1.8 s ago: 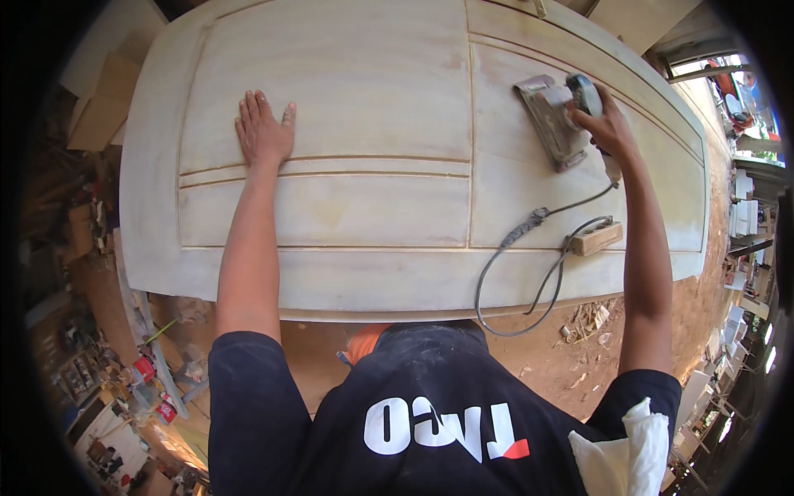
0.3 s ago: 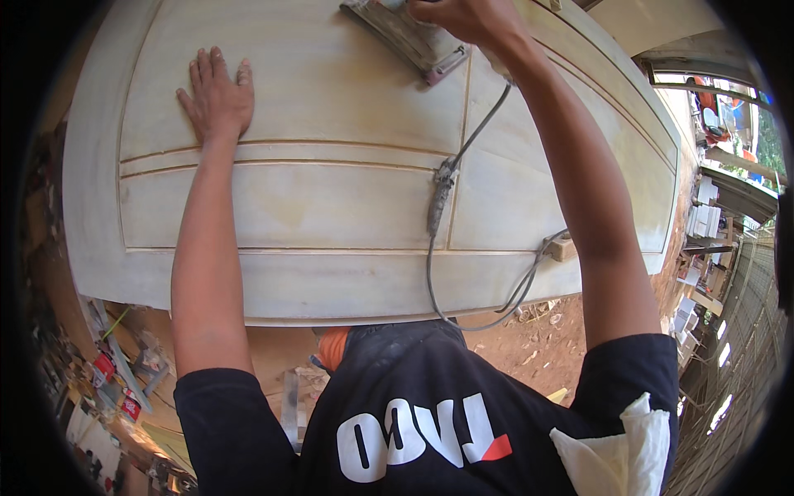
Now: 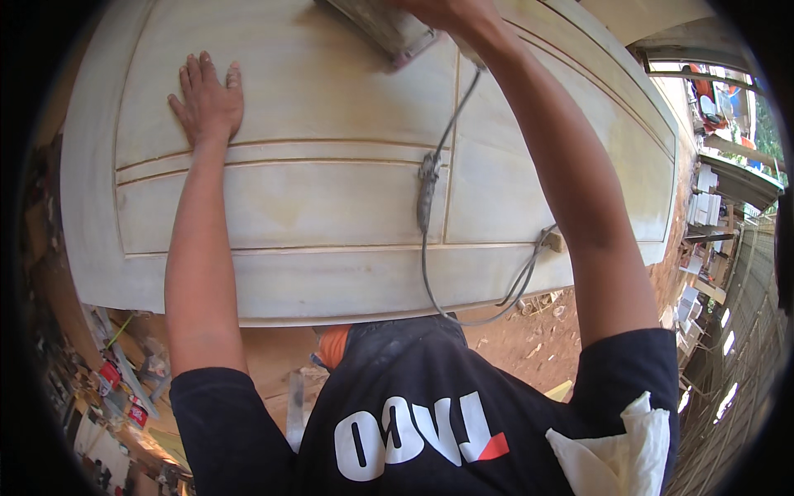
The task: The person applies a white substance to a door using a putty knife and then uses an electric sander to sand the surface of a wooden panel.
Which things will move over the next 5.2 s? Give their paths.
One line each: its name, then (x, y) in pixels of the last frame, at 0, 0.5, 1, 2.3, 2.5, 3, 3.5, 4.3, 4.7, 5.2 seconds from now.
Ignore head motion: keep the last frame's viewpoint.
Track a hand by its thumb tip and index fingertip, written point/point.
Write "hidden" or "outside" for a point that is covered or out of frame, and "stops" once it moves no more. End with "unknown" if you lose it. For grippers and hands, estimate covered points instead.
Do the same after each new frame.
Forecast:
electric sander with gray cord: (391, 22) (413, 34) (472, 79) (461, 129) (345, 122) (474, 68) (462, 8) (466, 14) outside (379, 16)
right hand: outside (419, 8)/outside (478, 74)/(500, 37) (498, 149)/(496, 86) (380, 138)/(373, 77) (485, 75)/(516, 32) outside outside outside (376, 7)/outside

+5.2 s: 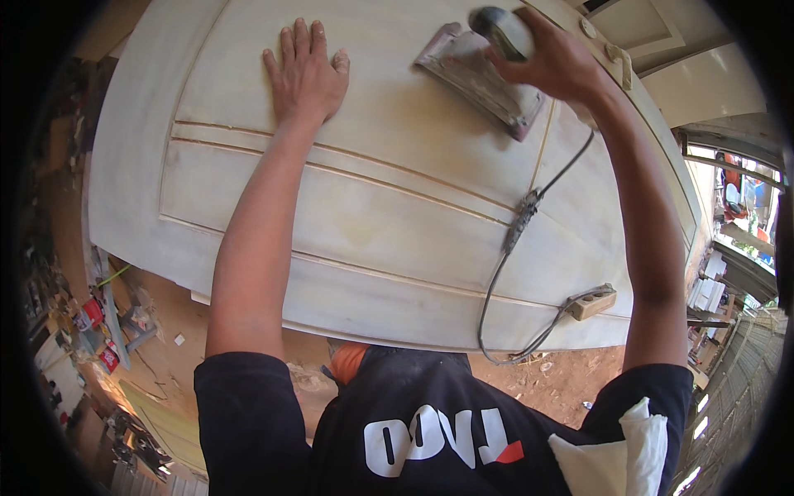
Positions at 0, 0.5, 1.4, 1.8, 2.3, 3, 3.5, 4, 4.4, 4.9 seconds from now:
electric sander with gray cord: (486, 68) (467, 53) (606, 165) (625, 214) (626, 235) (640, 220) (637, 191) (637, 190) (625, 191) (600, 153)
beige power strip: (592, 303) (592, 303) (592, 303) (592, 303) (592, 303) (592, 303) (592, 303) (616, 308) (622, 304) (634, 319)
right hand: (490, 60)/(503, 20) (468, 37)/outside (623, 166)/(646, 128) (645, 211)/(658, 192) (650, 225)/(664, 216) (654, 213)/(663, 205) (647, 185)/(658, 178) (647, 191)/(655, 171) (634, 192)/(642, 166) (606, 153)/(615, 123)

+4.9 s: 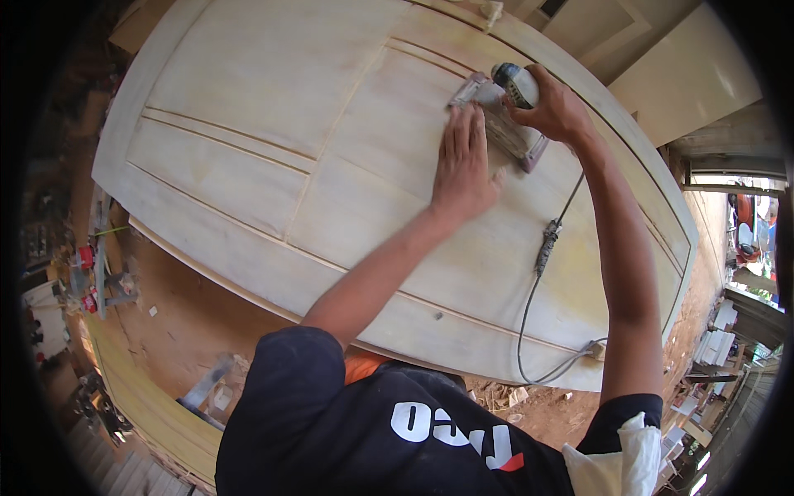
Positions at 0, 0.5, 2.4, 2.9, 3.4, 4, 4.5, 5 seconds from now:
electric sander with gray cord: (506, 112) (421, 62) (449, 72) (450, 70) (453, 74) (408, 74) (397, 70) (551, 124)
left hand: (504, 169)/(479, 116) (434, 60)/(406, 40) (467, 77)/(432, 62) (470, 72)/(437, 54) (470, 73)/(436, 54) (432, 57)/(404, 37) (386, 20)/(358, 7) (563, 132)/(545, 105)
right hand: (508, 106)/(526, 77) (391, 50)/(420, 7) (429, 62)/(456, 31) (424, 57)/(461, 27) (438, 62)/(463, 19) (396, 47)/(435, 18) (344, 19)/(387, 8) (563, 134)/(579, 101)

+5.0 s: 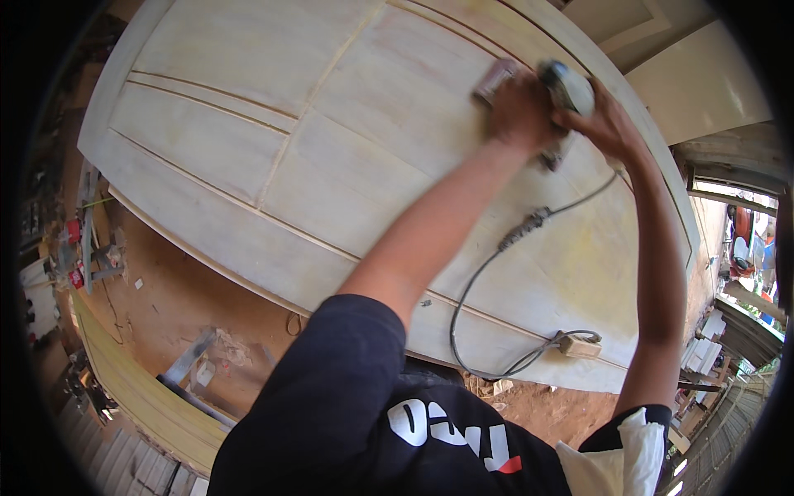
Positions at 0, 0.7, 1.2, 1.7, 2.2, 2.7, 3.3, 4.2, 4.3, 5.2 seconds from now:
electric sander with gray cord: (546, 105) (435, 53) (407, 20) (404, 15) (399, 21) (393, 45) (478, 163) (428, 113) (396, 100) (386, 106)
left hand: (559, 114)/(541, 86) (444, 63)/(433, 42) outside outside outside (391, 8)/outside (489, 168)/(466, 148) (457, 129)/(423, 94) (429, 108)/(392, 81) (417, 119)/(381, 94)
right hand: (557, 116)/(578, 84) (406, 45)/(437, 6) outside outside outside outside (478, 192)/(512, 124) (423, 125)/(443, 66) (383, 102)/(403, 42) (370, 114)/(379, 52)

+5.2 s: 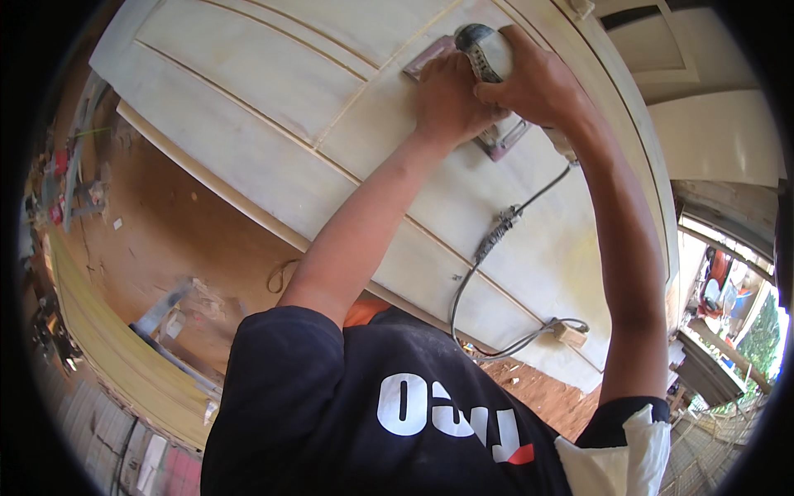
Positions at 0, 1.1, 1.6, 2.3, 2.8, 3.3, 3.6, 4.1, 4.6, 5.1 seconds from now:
electric sander with gray cord: (481, 77) (477, 70) (563, 165) (604, 190) (541, 199) (581, 224) (590, 237) (575, 235) (556, 225) (585, 249)
beige power strip: (569, 335) (569, 335) (569, 335) (584, 328) (603, 351) stops
left hand: (500, 97)/(470, 64) (486, 69)/(472, 34) (541, 190)/(535, 149) (550, 342)/(544, 326) (524, 332)/(511, 327) (419, 132)/(416, 106) (398, 70)/(383, 38) (448, 120)/(429, 83) (459, 185)/(439, 145) (532, 340)/(545, 317)
right hand: (480, 81)/(494, 30) (467, 55)/(500, 17) (577, 177)/(598, 142) (616, 187)/(627, 168) (548, 207)/(570, 163) (575, 228)/(596, 202) (588, 224)/(615, 201) (583, 246)/(603, 216) (566, 235)/(586, 198) (593, 264)/(613, 231)

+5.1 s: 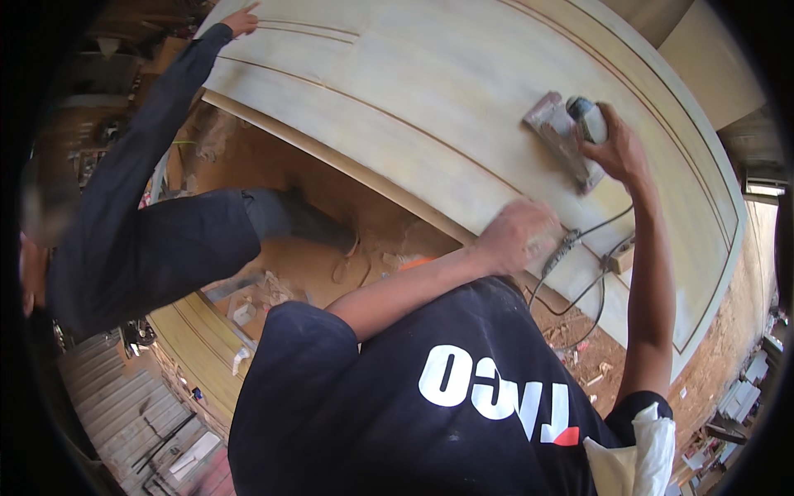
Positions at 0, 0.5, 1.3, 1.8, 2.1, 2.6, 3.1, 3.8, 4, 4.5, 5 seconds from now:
electric sander with gray cord: (571, 136) (505, 153) (390, 135) (426, 140) (509, 193) (549, 226) (463, 161) (547, 223) (568, 248) (560, 227) (446, 159)
left hand: (546, 255)/(556, 226) (530, 172)/(517, 124) (417, 146)/(401, 117) (455, 147)/(435, 109) (532, 205)/(520, 167) (566, 242)/(556, 203) (495, 179)/(481, 145) (561, 247)/(554, 202) (573, 259)/(571, 219) (567, 249)/(563, 204) (477, 177)/(459, 140)
right hand: (584, 146)/(595, 112) (517, 169)/(524, 119) (382, 152)/(400, 101) (419, 160)/(451, 106) (516, 222)/(538, 169) (553, 258)/(575, 209) (470, 187)/(494, 135) (553, 259)/(575, 209) (567, 276)/(589, 229) (558, 257)/(579, 208) (450, 184)/(475, 136)

